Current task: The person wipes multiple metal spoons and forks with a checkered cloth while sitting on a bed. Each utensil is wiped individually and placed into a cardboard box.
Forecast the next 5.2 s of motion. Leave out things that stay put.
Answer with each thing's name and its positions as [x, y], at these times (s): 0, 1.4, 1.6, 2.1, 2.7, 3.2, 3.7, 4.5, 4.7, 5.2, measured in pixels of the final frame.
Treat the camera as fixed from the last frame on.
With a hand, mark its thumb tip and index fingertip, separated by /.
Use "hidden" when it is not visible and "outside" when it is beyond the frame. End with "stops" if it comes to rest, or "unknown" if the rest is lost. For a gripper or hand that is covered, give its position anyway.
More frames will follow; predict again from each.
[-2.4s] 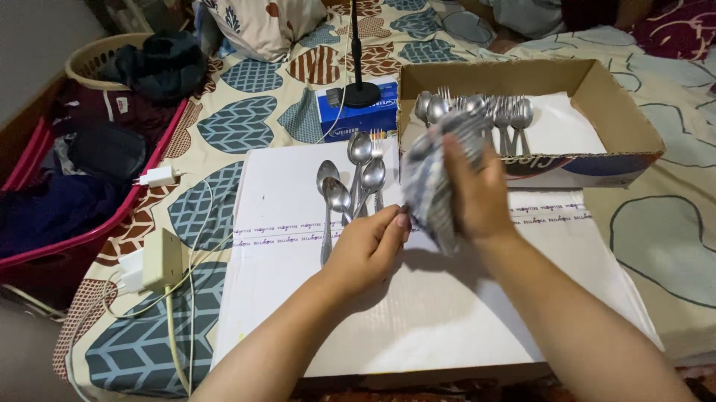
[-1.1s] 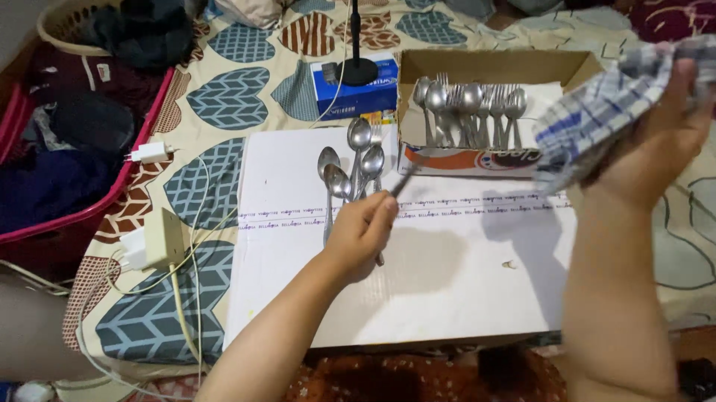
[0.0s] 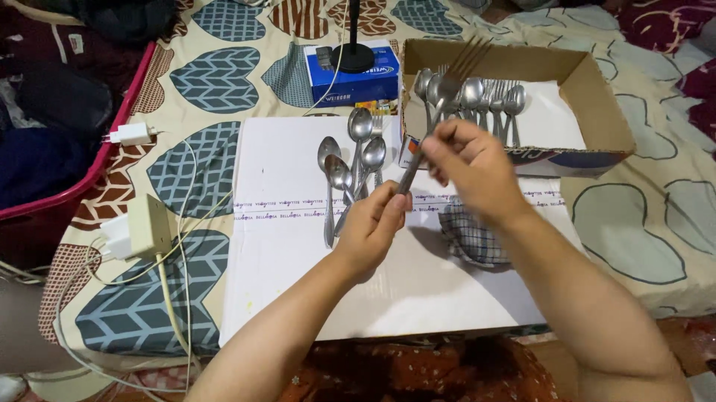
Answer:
checkered cloth: [472, 237] [472, 237] [488, 245] [488, 258] [506, 31] [443, 58] [441, 69] [470, 31] [445, 48] [428, 63]
metal spoon: [352, 199] [352, 199] [360, 209] [359, 210] [406, 96] [403, 104] hidden hidden hidden hidden
left hand: [397, 195]/[409, 210] [343, 172]/[316, 176] [339, 177]/[326, 178] [344, 170]/[330, 176] [403, 48]/[407, 60] [411, 111]/[414, 103] [413, 104]/[418, 98] [421, 138]/[430, 152] [414, 137]/[424, 149] [398, 152]/[415, 168]
right hand: [433, 135]/[430, 139] [496, 170]/[489, 157] [474, 253]/[467, 203] [468, 234]/[461, 207] [487, 12]/outside [435, 74]/[444, 59] [412, 82]/[422, 69] [453, 59]/[451, 65] [431, 79]/[431, 85] [411, 89]/[416, 84]

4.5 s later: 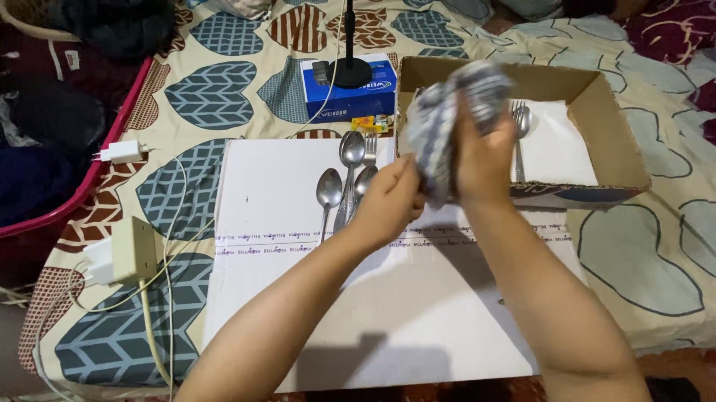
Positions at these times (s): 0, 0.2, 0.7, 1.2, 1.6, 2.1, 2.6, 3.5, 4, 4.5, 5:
checkered cloth: [447, 123] [421, 132] [400, 146] [406, 139] [393, 151] [433, 133] [525, 94] [427, 159] [463, 134] [436, 147] [523, 109]
metal spoon: hidden hidden hidden hidden [396, 133] [415, 144] [435, 156] [437, 138] [429, 160] [430, 155] [416, 143]
left hand: [413, 171]/[423, 186] [405, 170]/[416, 183] [389, 186]/[407, 203] [388, 179]/[401, 214] [385, 183]/[400, 210] [399, 174]/[416, 203] [417, 178]/[428, 208] [404, 186]/[423, 205] [411, 180]/[426, 214] [410, 181]/[422, 216] [401, 176]/[418, 208]
right hand: [445, 98]/[444, 101] [422, 118]/[422, 121] [398, 129]/[405, 122] [405, 121]/[405, 117] [384, 129]/[392, 131] [431, 108]/[434, 112] [542, 75]/[563, 60] [421, 122]/[427, 126] [457, 84]/[459, 85] [436, 112]/[444, 112] [573, 62]/[549, 53]

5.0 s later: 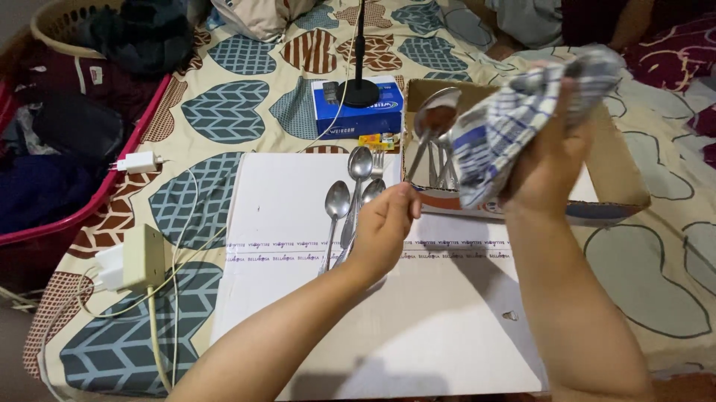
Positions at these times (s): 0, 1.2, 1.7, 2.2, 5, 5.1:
checkered cloth: [517, 125] [451, 150] [437, 160] [420, 178] [492, 145] [504, 144]
metal spoon: [418, 156] [468, 133] [457, 138] [447, 132] [534, 98] [544, 101]
left hand: [404, 187]/[420, 218] [410, 197]/[426, 218] [407, 208]/[415, 234] [401, 208]/[418, 222] unknown
right hand: [560, 83]/[540, 75] [454, 111]/[439, 124] [424, 135]/[425, 145] [405, 151]/[409, 164] [505, 101]/[492, 100] [520, 98]/[502, 96]

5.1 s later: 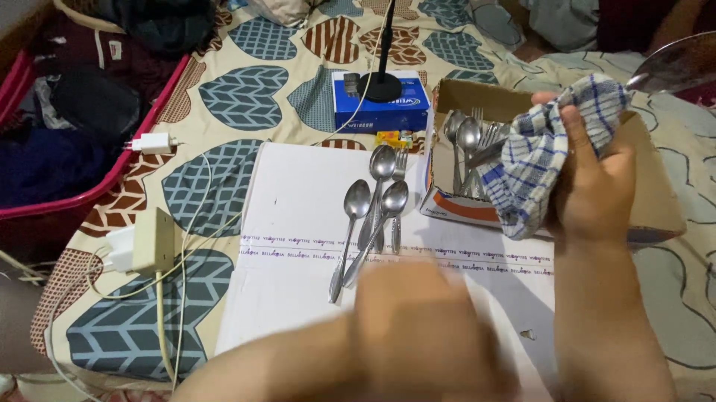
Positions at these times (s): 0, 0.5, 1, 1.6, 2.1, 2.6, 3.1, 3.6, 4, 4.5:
checkered cloth: [543, 154] [491, 162] [478, 173] [519, 155] [486, 159] [472, 169] [586, 141] [483, 176] [598, 141] [458, 184]
metal spoon: [593, 112] [498, 136] [487, 157] [479, 185] [465, 169] [465, 162] [445, 142] [488, 155] [471, 160] [468, 155]
left hand: [478, 316]/[463, 334] [433, 194]/[424, 227] [432, 206]/[423, 228] [449, 213]/[447, 239] [428, 185]/[445, 203] [428, 197]/[444, 216] [419, 183]/[442, 198] [438, 202]/[461, 212] [438, 196]/[454, 214] [434, 205]/[437, 222]
right hand: [567, 107]/[545, 103] [488, 116]/[478, 123] [480, 142]/[472, 142] [527, 113]/[527, 102] [491, 122]/[487, 120] [487, 134]/[480, 134] [636, 107]/[616, 90] [494, 125]/[489, 122] [652, 107]/[648, 93] [478, 143]/[464, 133]

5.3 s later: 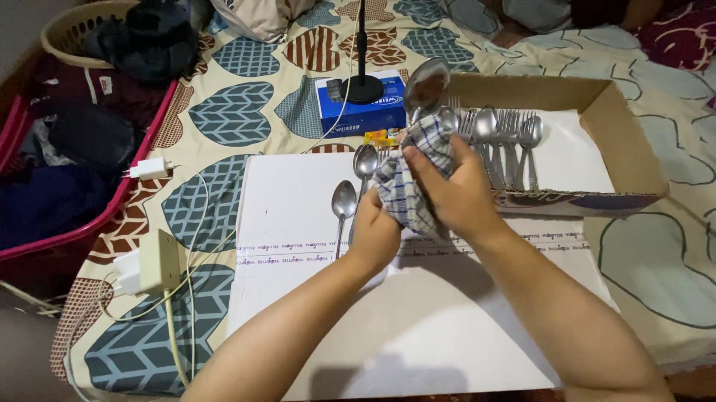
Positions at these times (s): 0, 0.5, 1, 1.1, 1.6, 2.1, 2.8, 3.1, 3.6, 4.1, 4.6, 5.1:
checkered cloth: [412, 179] [415, 178] [435, 164] [434, 169] [426, 174] [521, 123] [475, 130] [412, 176] [417, 167] [435, 164] [421, 170] [424, 170]
metal spoon: [408, 140] [426, 152] [435, 156] [437, 153] [424, 150] [461, 163] [444, 169] [419, 151] [423, 143] [444, 140] [433, 143] [431, 145]
left hand: [403, 184]/[418, 199] [415, 202]/[423, 222] [419, 201]/[429, 226] [420, 202]/[431, 223] [420, 211]/[434, 228] [438, 197]/[448, 219] [425, 198]/[440, 223] [415, 205]/[418, 229] [407, 204]/[415, 219] [413, 201]/[420, 220] [406, 201]/[426, 218] [411, 213]/[425, 224]
right hand: [399, 145]/[407, 146] [424, 142]/[413, 131] [431, 129]/[432, 131] [436, 132]/[433, 125] [412, 142]/[421, 147] [545, 84]/[547, 69] [481, 102]/[489, 92] [401, 143]/[405, 150] [421, 136]/[414, 147] [450, 138]/[452, 126] [428, 137]/[421, 146] [427, 137]/[422, 151]

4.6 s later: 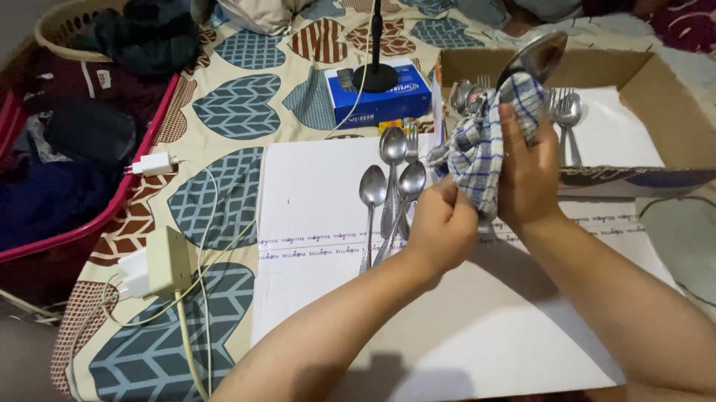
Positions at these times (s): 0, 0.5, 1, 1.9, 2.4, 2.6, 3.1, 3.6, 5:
checkered cloth: [487, 145] [487, 147] [513, 132] [535, 124] [564, 116] [493, 161] [485, 157] [484, 167] [599, 121]
metal spoon: [498, 114] [490, 118] [521, 121] [536, 121] [531, 144] [501, 130] [507, 92] [504, 92] [621, 91]
left hand: [456, 187]/[482, 205] [457, 201]/[475, 214] [482, 183]/[496, 218] [499, 180]/[510, 209] [501, 189]/[515, 217] [486, 196]/[500, 220] [467, 196]/[478, 221] [473, 206]/[476, 233] [530, 197]/[507, 240]
right hand: [502, 102]/[486, 116] [494, 105]/[485, 124] [527, 80]/[505, 87] [527, 80]/[527, 80] [578, 68]/[574, 60] [479, 123]/[483, 127] [471, 116]/[469, 131] [472, 138]/[466, 138] [710, 60]/[611, 34]

